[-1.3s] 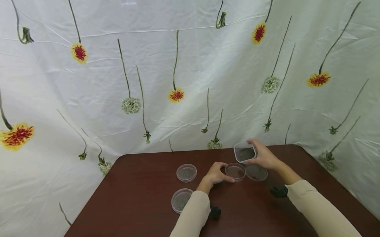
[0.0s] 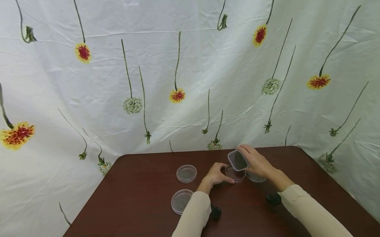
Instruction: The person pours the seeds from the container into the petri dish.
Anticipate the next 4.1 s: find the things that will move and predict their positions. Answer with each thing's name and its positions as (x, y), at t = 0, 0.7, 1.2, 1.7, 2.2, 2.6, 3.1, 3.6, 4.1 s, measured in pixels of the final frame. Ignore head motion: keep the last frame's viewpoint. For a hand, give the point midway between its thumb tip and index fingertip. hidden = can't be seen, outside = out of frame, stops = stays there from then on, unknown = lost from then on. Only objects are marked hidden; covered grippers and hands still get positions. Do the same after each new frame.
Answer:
right hand: (232, 159) (232, 159) (230, 160) (230, 160) (233, 156) (234, 154) stops

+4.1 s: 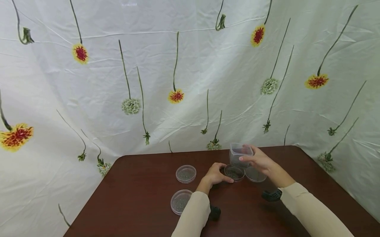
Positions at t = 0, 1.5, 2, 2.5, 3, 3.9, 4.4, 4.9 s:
clear square plastic seed container: (241, 155) (290, 166) (290, 169) stops
right hand: (233, 151) (282, 162) (282, 166) (282, 165) (277, 156) (247, 155) (242, 164) (247, 173)

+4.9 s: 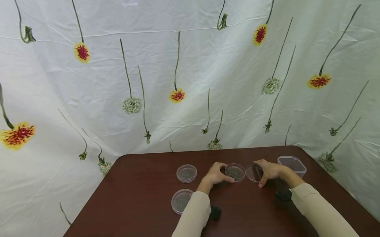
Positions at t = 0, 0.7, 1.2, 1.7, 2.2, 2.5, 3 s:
clear round petri dish lid: (255, 173) (252, 168) (249, 163) (241, 162) (233, 167) stops
right hand: (248, 173) (244, 167) (237, 163) (228, 163) (225, 167) stops

